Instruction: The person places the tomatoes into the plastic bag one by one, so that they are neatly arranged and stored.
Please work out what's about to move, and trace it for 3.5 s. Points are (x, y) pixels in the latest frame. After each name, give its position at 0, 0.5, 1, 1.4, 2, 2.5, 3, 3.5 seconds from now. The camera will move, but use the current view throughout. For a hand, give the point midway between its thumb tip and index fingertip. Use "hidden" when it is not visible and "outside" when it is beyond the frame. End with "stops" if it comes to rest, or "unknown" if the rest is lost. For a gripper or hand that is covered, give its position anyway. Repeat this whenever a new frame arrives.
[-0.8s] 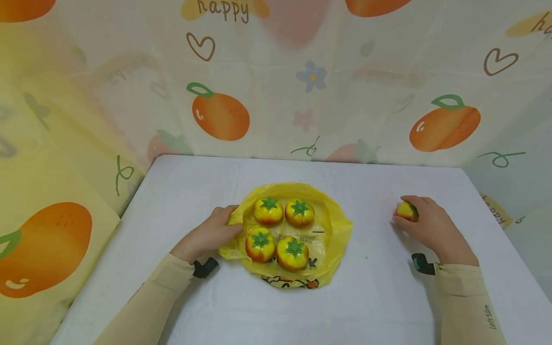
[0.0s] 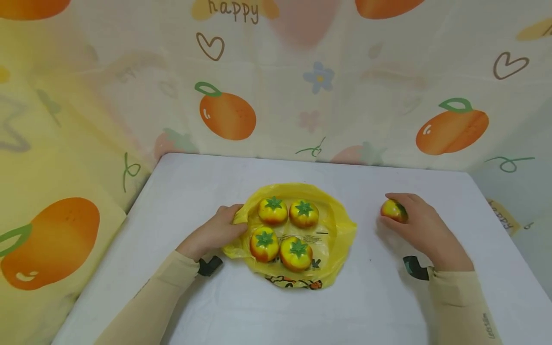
yellow-red tomato with green stem: (394, 212) (367, 199) (327, 217) (319, 229) (320, 233) stops
right hand: (376, 208) (348, 197) (310, 215) (302, 229) (304, 234) stops

